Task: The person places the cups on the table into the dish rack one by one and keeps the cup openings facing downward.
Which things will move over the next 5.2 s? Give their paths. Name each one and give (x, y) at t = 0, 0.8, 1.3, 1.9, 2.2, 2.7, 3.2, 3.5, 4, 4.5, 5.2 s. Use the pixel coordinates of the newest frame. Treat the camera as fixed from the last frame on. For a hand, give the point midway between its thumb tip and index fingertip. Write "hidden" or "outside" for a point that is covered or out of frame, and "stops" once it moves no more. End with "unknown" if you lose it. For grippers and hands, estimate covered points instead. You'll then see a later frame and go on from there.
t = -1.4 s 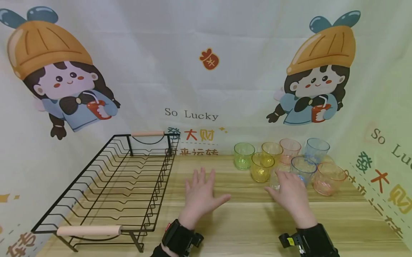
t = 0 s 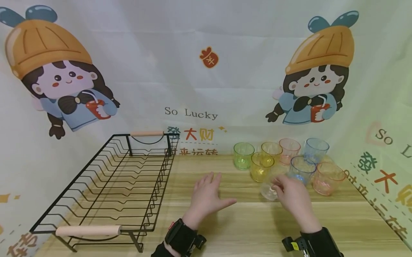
clear colorless cup: (274, 185) (257, 180) (248, 178) (244, 177) (241, 175) (237, 173) (237, 172) (235, 171) (230, 166) (224, 155) (203, 141)
left hand: (221, 182) (224, 180) (228, 178) (229, 176) (228, 173) (226, 171) (226, 168) (223, 166) (218, 161) (213, 151) (195, 136)
right hand: (263, 180) (252, 177) (247, 175) (244, 175) (242, 175) (242, 172) (246, 170) (246, 171) (248, 174) (247, 176) (253, 178)

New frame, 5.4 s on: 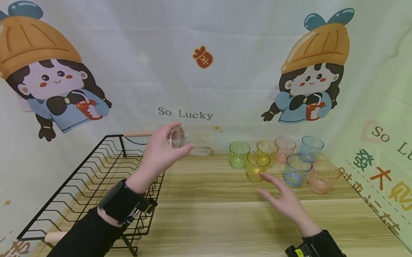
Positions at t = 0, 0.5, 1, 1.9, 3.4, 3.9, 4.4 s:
clear colorless cup: (191, 140) (174, 138) (162, 139) (147, 145) (128, 149) (123, 150) (122, 150)
left hand: (183, 134) (167, 130) (155, 132) (141, 136) (124, 143) (121, 143) (120, 146)

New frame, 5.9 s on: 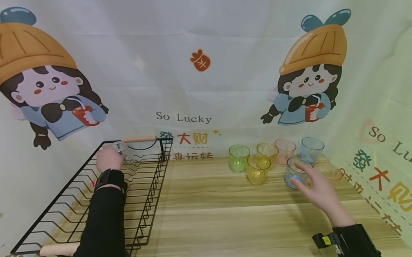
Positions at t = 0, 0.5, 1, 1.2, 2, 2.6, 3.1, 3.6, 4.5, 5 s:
left hand: (117, 151) (118, 148) (120, 145) (122, 144) (130, 147) (128, 152) (128, 147) (130, 147) (137, 147) (143, 146)

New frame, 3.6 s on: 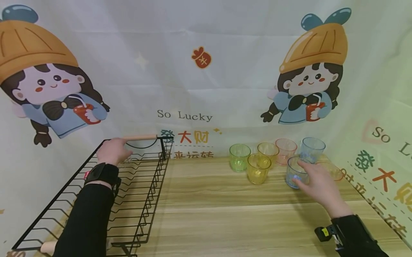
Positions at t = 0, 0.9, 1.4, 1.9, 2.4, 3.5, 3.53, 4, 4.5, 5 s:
translucent blue cup: (298, 173) (298, 173) (298, 172) (297, 172) (296, 173) (287, 169) (287, 169) (277, 164) (268, 160) (257, 157)
left hand: (131, 145) (138, 145) (144, 145) (154, 143) (161, 143) (179, 140) (180, 140) (187, 142) (191, 144) (197, 149)
right hand: (284, 167) (282, 167) (282, 167) (282, 169) (283, 171) (281, 170) (280, 169) (271, 164) (263, 161) (255, 159)

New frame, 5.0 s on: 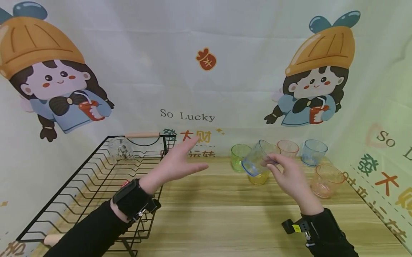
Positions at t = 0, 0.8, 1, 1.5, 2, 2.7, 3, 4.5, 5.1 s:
translucent blue cup: (259, 158) (245, 150) (242, 147) (239, 145) (238, 145) (235, 146) (230, 145) (196, 137) (182, 134)
left hand: (200, 149) (210, 150) (213, 149) (217, 146) (220, 146) (218, 145) (214, 143) (182, 134) (171, 128)
right hand: (256, 160) (248, 152) (246, 152) (246, 150) (244, 151) (243, 155) (247, 155) (274, 160) (284, 161)

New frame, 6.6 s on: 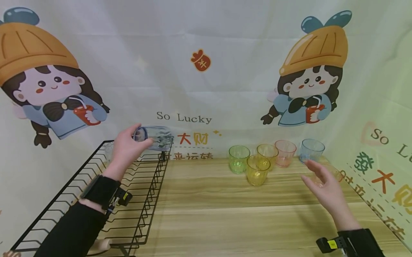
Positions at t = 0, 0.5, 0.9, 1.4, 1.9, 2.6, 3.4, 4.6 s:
translucent blue cup: (154, 138) (151, 140) (148, 142) (147, 143) (147, 146) (150, 150) stops
left hand: (146, 130) (143, 131) (142, 131) (142, 133) (144, 135) (149, 141) (150, 144) (153, 141)
right hand: (292, 165) (294, 166) (295, 167) (300, 167) (303, 166) (311, 163) (311, 165) (311, 166)

